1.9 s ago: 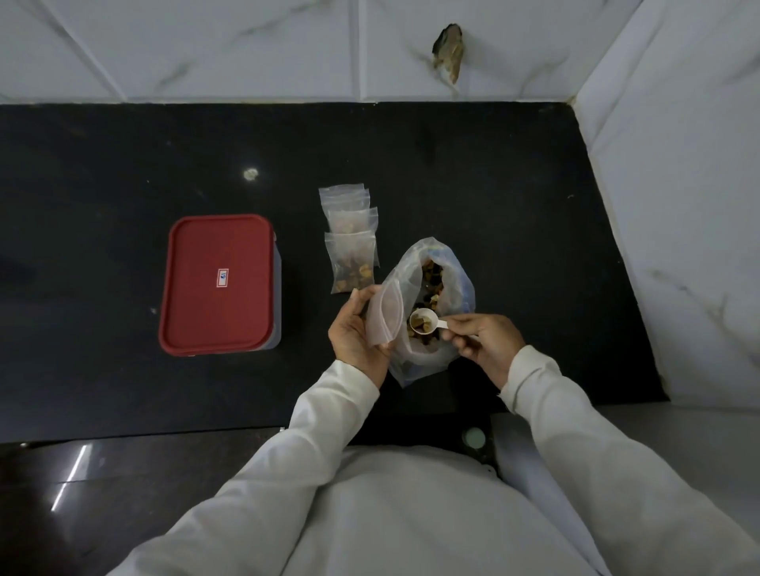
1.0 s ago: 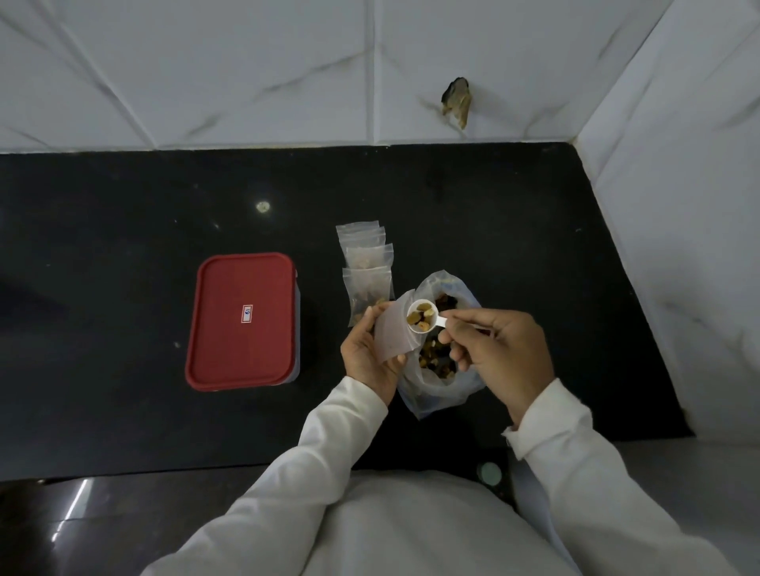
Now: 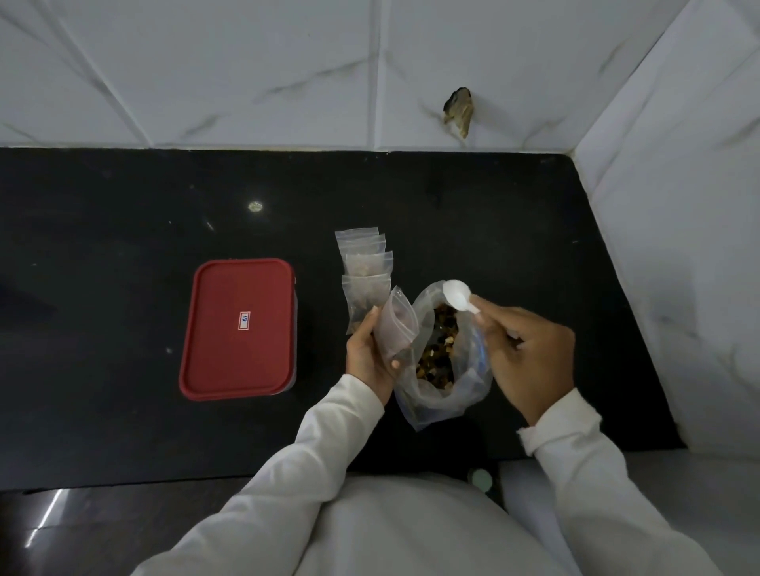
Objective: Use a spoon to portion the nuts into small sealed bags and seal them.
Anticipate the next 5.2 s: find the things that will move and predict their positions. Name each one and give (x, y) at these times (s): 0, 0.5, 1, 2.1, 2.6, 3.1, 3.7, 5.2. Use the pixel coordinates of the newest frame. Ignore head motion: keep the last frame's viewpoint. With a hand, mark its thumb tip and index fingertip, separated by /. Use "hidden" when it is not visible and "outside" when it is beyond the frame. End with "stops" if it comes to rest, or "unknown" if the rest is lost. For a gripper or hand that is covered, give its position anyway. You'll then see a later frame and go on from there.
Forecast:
white plastic measuring spoon: (467, 304) (438, 361) (437, 374) (466, 335) (421, 326) (409, 320) (434, 310) (450, 366)
small clear zip bag: (395, 327) (387, 352) (392, 345) (382, 331) (387, 330) (390, 330) (387, 329) (379, 342)
left hand: (382, 307)/(401, 305) (373, 332)/(395, 335) (373, 329)/(399, 333) (369, 314)/(390, 313) (373, 311)/(389, 306) (377, 310)/(394, 311) (371, 309)/(391, 309) (365, 326)/(384, 324)
right hand: (482, 318)/(476, 299) (446, 365)/(436, 363) (440, 379)/(431, 372) (479, 343)/(466, 337) (435, 327)/(422, 321) (428, 340)/(410, 319) (449, 324)/(438, 302) (461, 372)/(450, 365)

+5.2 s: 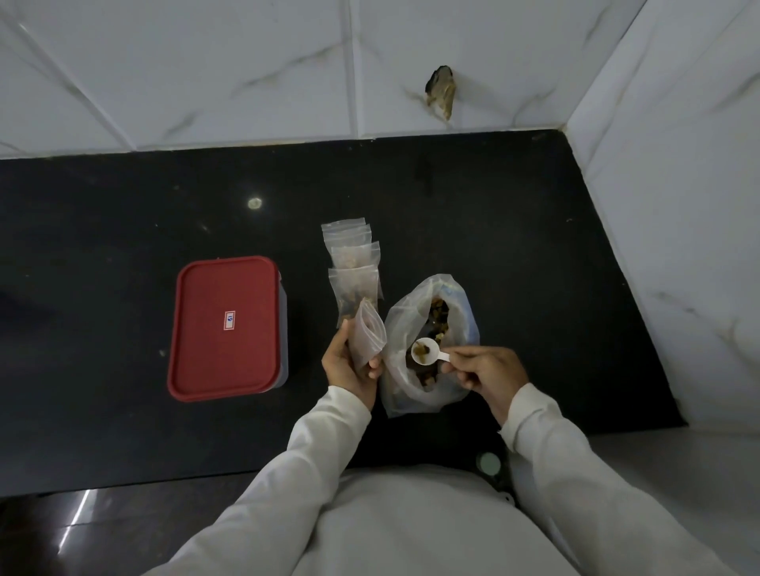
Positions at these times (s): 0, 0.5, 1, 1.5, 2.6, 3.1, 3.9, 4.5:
white plastic measuring spoon: (438, 355) (415, 310) (385, 314) (384, 311) (445, 338) (458, 335) (480, 329) (480, 329)
small clear zip bag: (367, 335) (368, 321) (367, 321) (374, 323) (388, 318) (395, 285) (390, 295) (388, 306)
left hand: (351, 319)/(371, 317) (356, 301)/(372, 300) (357, 300)/(369, 305) (361, 301)/(378, 299) (382, 306)/(390, 301) (390, 278)/(392, 279) (390, 273)/(392, 278) (386, 281)/(390, 281)
right hand: (451, 361)/(440, 354) (432, 315)/(417, 307) (411, 329)/(392, 312) (415, 326)/(396, 313) (450, 336)/(442, 339) (402, 305)/(414, 295) (396, 275)/(399, 276) (393, 283)/(392, 287)

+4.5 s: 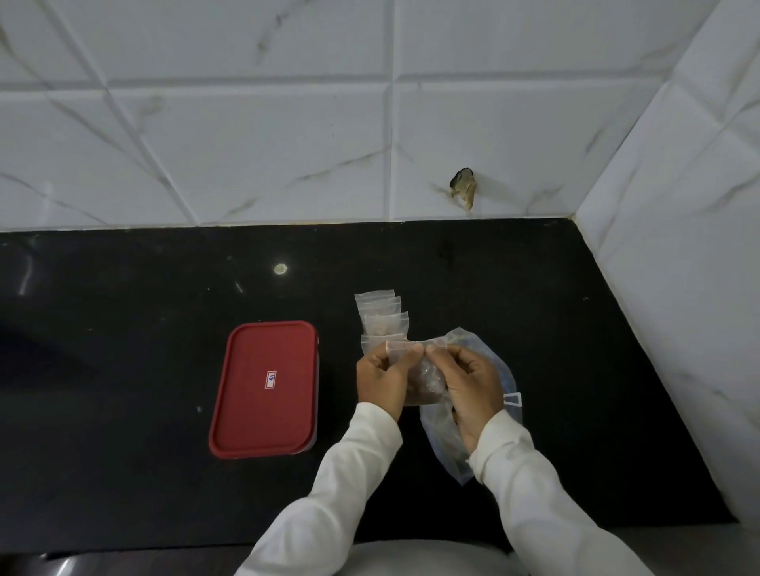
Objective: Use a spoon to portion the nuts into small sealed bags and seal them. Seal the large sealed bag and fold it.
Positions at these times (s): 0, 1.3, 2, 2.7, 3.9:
white plastic measuring spoon: (509, 399) (509, 399) (509, 399) (509, 399) (538, 365)
small clear zip bag: (422, 372) (415, 380) (392, 374) stops
left hand: (419, 348)/(423, 348) (409, 356)/(410, 358) (370, 357)/(372, 356) (371, 363)/(366, 349) (524, 376)/(535, 359)
right hand: (425, 350)/(424, 354) (430, 352)/(427, 358) (411, 358)/(409, 354) (411, 355)/(410, 341) (540, 375)/(537, 362)

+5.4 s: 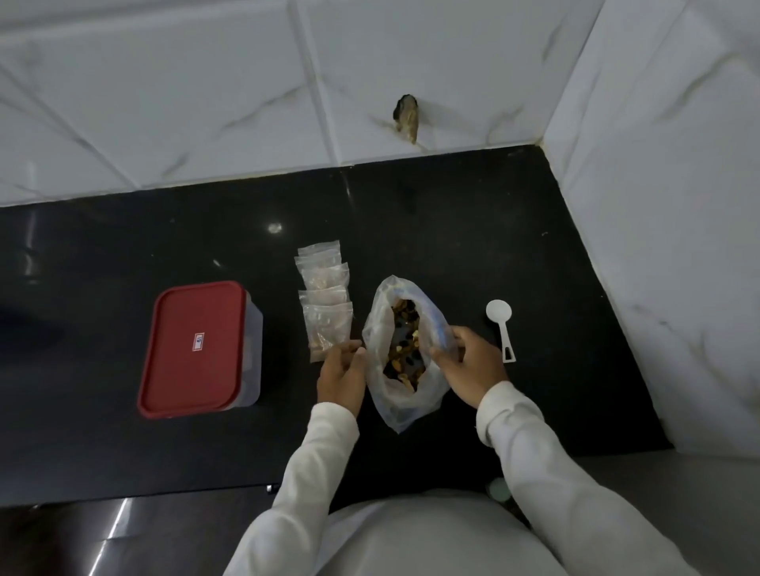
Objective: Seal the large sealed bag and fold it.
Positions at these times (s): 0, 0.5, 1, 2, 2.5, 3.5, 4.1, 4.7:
left hand: (364, 352)/(367, 346) (377, 351)/(377, 345) (390, 355)/(379, 341) (407, 361)/(395, 346) (405, 361)/(403, 346) (408, 364)/(402, 348) (394, 341)/(407, 329) (400, 360)/(387, 330)
right hand: (431, 347)/(439, 332) (430, 315)/(420, 316) (448, 332)/(444, 312) (429, 391)/(443, 350) (436, 383)/(448, 349) (422, 365)/(428, 335) (457, 353)/(455, 351) (412, 374)/(436, 371)

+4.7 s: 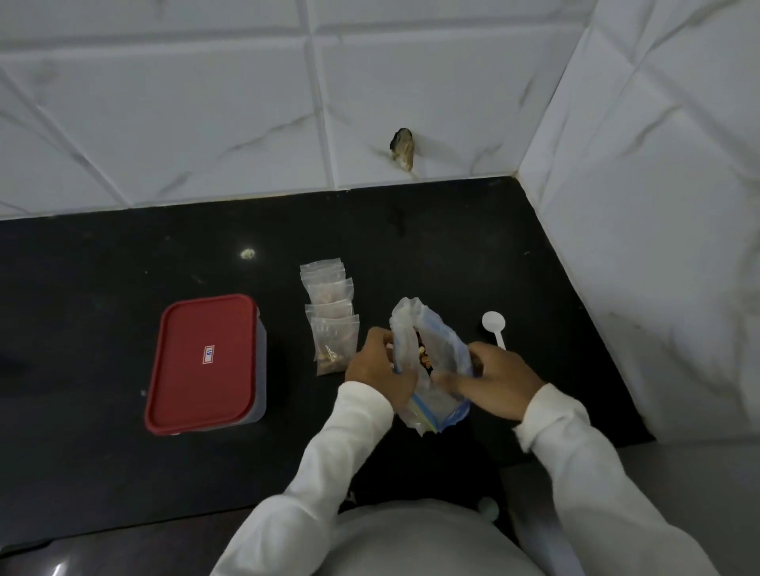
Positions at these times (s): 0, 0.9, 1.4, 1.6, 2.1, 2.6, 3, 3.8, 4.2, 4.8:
large blue-zip bag of nuts: (427, 363) (427, 358) (419, 355) (420, 354) (423, 333) (424, 332) (424, 319) (426, 308) (421, 307) (426, 296)
left hand: (414, 364)/(400, 337) (393, 318)/(406, 316) (395, 289)/(395, 310) (409, 296)/(404, 314) (403, 284)/(411, 253) (407, 272)/(411, 262) (406, 258)/(414, 246) (412, 237)/(419, 217) (403, 313)/(388, 303) (407, 285)/(386, 289)
right hand: (430, 375)/(448, 373) (460, 333)/(450, 305) (433, 292)/(428, 314) (431, 309)/(427, 310) (439, 288)/(449, 271) (447, 279)/(446, 269) (437, 274)/(450, 262) (433, 249)/(443, 231) (449, 308)/(443, 298) (452, 268)/(464, 249)

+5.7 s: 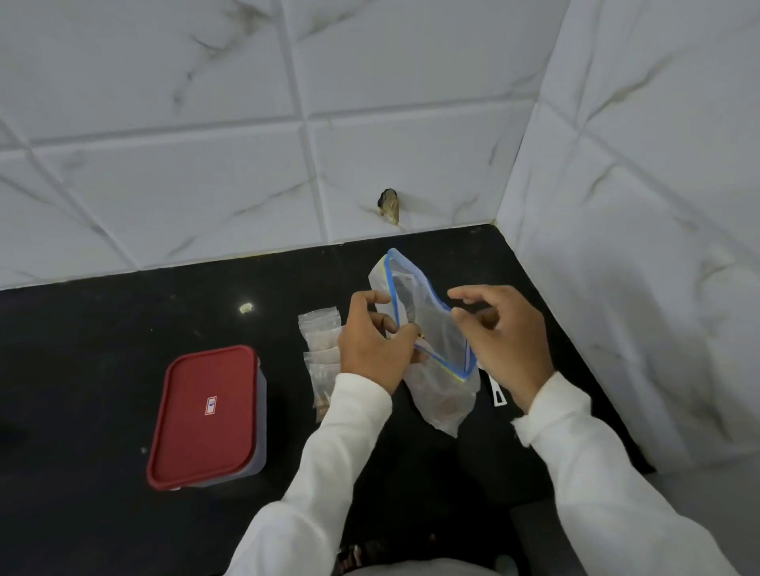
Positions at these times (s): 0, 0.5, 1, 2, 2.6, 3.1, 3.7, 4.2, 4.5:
large blue-zip bag of nuts: (430, 344) (436, 347) (442, 355) (448, 334) (443, 336) (440, 338) (438, 338) (443, 343) (443, 342)
left hand: (412, 324)/(389, 295) (435, 342)/(430, 306) (395, 288)/(398, 280) (386, 274)/(391, 267) (373, 279)/(375, 271) (368, 278)/(370, 269) (365, 296)/(368, 283) (377, 302)/(386, 295) (363, 292)/(377, 276)
right hand: (457, 311)/(454, 289) (460, 369)/(460, 347) (491, 344)/(492, 329) (534, 318)/(525, 299) (534, 319)/(537, 302) (539, 331)/(532, 317) (536, 311)/(532, 299) (528, 318)/(525, 307) (551, 320)/(535, 312)

